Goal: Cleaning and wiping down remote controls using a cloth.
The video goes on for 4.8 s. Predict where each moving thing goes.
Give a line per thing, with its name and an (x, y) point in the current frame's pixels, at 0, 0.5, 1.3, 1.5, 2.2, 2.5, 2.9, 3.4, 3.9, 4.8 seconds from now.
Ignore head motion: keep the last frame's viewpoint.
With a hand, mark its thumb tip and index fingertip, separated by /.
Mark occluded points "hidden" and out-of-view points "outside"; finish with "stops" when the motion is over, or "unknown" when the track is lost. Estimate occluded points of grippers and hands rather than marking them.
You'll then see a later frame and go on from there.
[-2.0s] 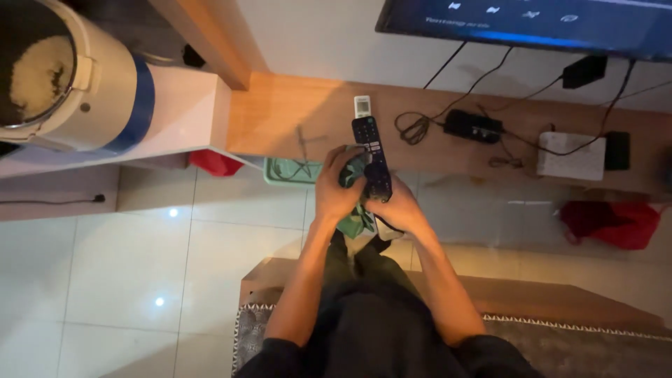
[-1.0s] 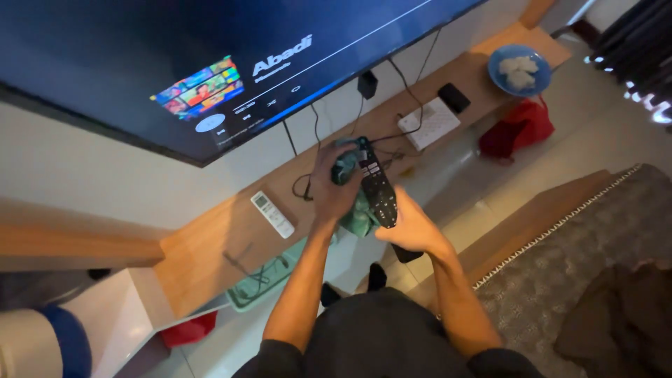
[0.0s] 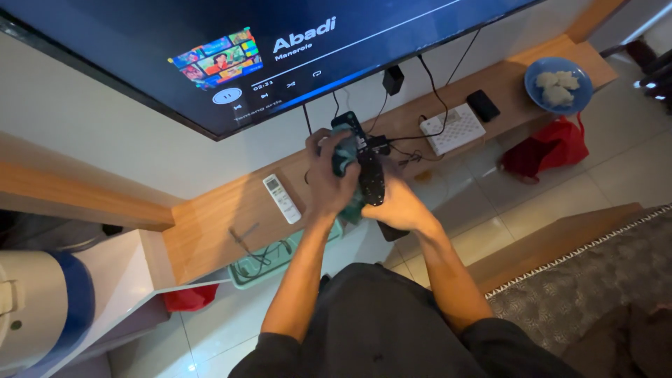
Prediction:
black TV remote: (363, 158) (356, 173) (340, 183) (341, 184) (339, 185) (335, 193) (331, 189) (326, 188) (290, 197) (249, 216)
green cloth: (348, 164) (340, 183) (324, 199) (325, 200) (320, 209) (313, 220) (314, 219) (285, 200) (293, 220) (252, 252)
left hand: (353, 165)/(346, 133) (350, 183)/(341, 154) (332, 202)/(329, 175) (332, 199)/(329, 171) (331, 211)/(311, 175) (326, 204)/(292, 169) (322, 201)/(301, 175) (299, 196)/(261, 181) (306, 223)/(286, 203) (247, 235)/(238, 231)
right hand: (359, 210)/(361, 165) (355, 223)/(353, 182) (339, 235)/(334, 194) (343, 237)/(337, 192) (342, 242)/(335, 191) (341, 253)/(334, 197) (353, 232)/(353, 189) (349, 222)/(344, 183) (311, 231)/(307, 198) (247, 233)/(253, 229)

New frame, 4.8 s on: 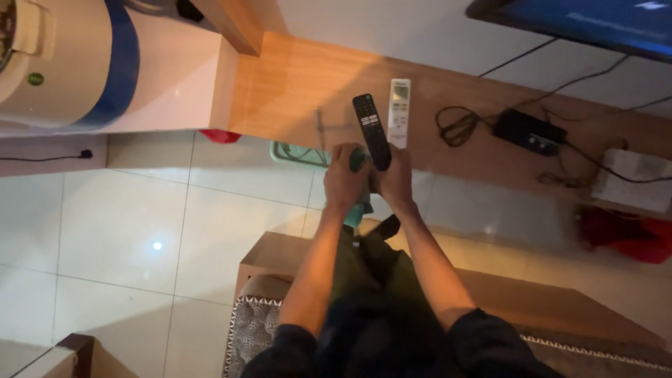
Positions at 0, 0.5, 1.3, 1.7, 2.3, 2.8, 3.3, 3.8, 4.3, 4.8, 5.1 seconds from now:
black TV remote: (372, 130) (367, 116) (366, 131) stops
white air conditioner remote: (399, 113) (399, 113) (399, 113) (421, 126) (512, 146) (598, 219) (647, 237) outside outside outside outside
green cloth: (359, 186) (353, 176) (359, 182) (383, 180) (542, 193) outside outside outside outside outside outside
left hand: (367, 161)/(358, 148) (363, 155)/(353, 143) (368, 162)/(358, 147) (397, 156)/(387, 132) (570, 223)/(611, 199) outside outside outside outside outside outside
right hand: (369, 160)/(380, 160) (361, 144)/(374, 128) (391, 135)/(412, 119) (406, 155)/(426, 136) (526, 219)/(575, 194) (642, 294)/outside outside outside outside outside outside

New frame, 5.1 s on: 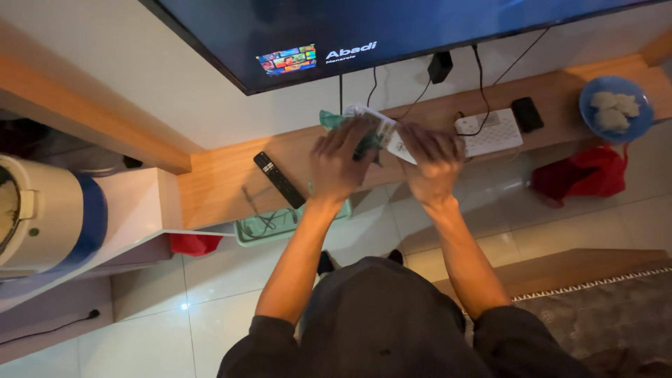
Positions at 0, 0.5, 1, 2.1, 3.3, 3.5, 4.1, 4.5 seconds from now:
white air conditioner remote: (385, 132) (387, 135) (391, 134) (392, 138) (399, 142) stops
green cloth: (356, 132) (356, 131) (358, 129) (366, 140) (374, 142) stops
left hand: (372, 149)/(365, 123) (373, 148)/(369, 121) (378, 147)/(375, 121) (381, 157)/(381, 127) (391, 162)/(390, 132) (393, 162)/(392, 131) (391, 156)/(392, 130) (392, 152)/(392, 127)
right hand: (398, 148)/(402, 125) (396, 149)/(402, 130) (400, 147)/(407, 128) (402, 158)/(402, 132) (404, 164)/(413, 137) (409, 164)/(413, 136) (405, 160)/(415, 134) (401, 159)/(415, 133)

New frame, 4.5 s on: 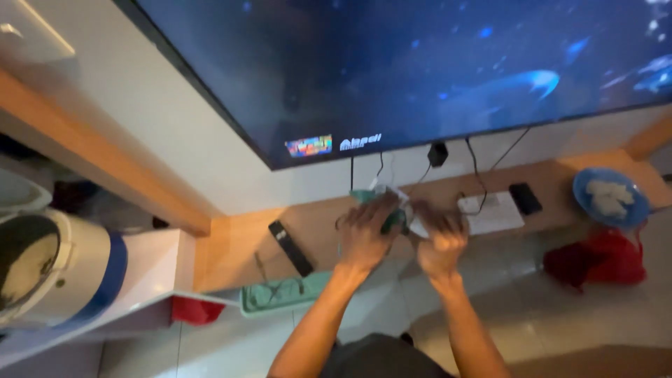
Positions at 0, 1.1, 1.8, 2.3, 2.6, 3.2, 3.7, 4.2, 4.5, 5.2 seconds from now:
white air conditioner remote: (406, 210) (379, 209) (358, 214) (362, 220) (364, 223) (365, 224) (366, 224) (370, 227) (389, 232) (433, 236)
green cloth: (381, 208) (351, 205) (329, 214) (330, 219) (337, 225) (334, 224) (336, 222) (342, 222) (361, 221) (412, 216)
left hand: (397, 221)/(396, 199) (365, 222)/(361, 199) (345, 228)/(339, 203) (347, 235)/(338, 210) (356, 238)/(348, 215) (350, 240)/(342, 217) (352, 237)/(345, 212) (359, 235)/(353, 214) (382, 241)/(378, 216) (426, 237)/(429, 213)
right hand: (405, 227)/(418, 205) (386, 225)/(391, 202) (367, 232)/(370, 211) (376, 236)/(375, 216) (374, 242)/(372, 219) (377, 243)/(376, 220) (369, 240)/(371, 215) (372, 244)/(375, 213) (382, 242)/(388, 214) (426, 246)/(443, 222)

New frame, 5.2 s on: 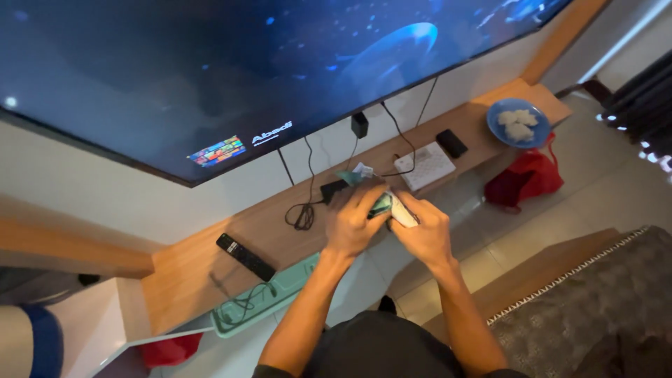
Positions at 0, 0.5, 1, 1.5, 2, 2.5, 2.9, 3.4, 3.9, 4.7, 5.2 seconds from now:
white air conditioner remote: (395, 206) (399, 205) (376, 204) (365, 200) (360, 201) (357, 201) (353, 188) (355, 186) (357, 193) (365, 192) (382, 198)
green cloth: (370, 193) (376, 193) (351, 192) (345, 199) (350, 223) (345, 228) (348, 213) (359, 206) (366, 202) (369, 201) (365, 195)
left hand: (388, 209)/(384, 186) (394, 211)/(390, 186) (372, 213)/(364, 187) (376, 218)/(356, 186) (363, 202)/(347, 183) (339, 192)/(324, 177) (331, 209)/(313, 193) (367, 212)/(347, 187) (372, 213)/(362, 185) (374, 214)/(370, 186) (369, 204)/(368, 178)
right hand: (391, 217)/(400, 189) (396, 215)/(402, 189) (375, 214)/(374, 192) (372, 230)/(369, 211) (369, 241)/(373, 217) (370, 229)/(369, 197) (362, 217)/(371, 196) (372, 215)/(375, 191) (378, 213)/(384, 194) (382, 214)/(388, 190) (389, 217)/(392, 190)

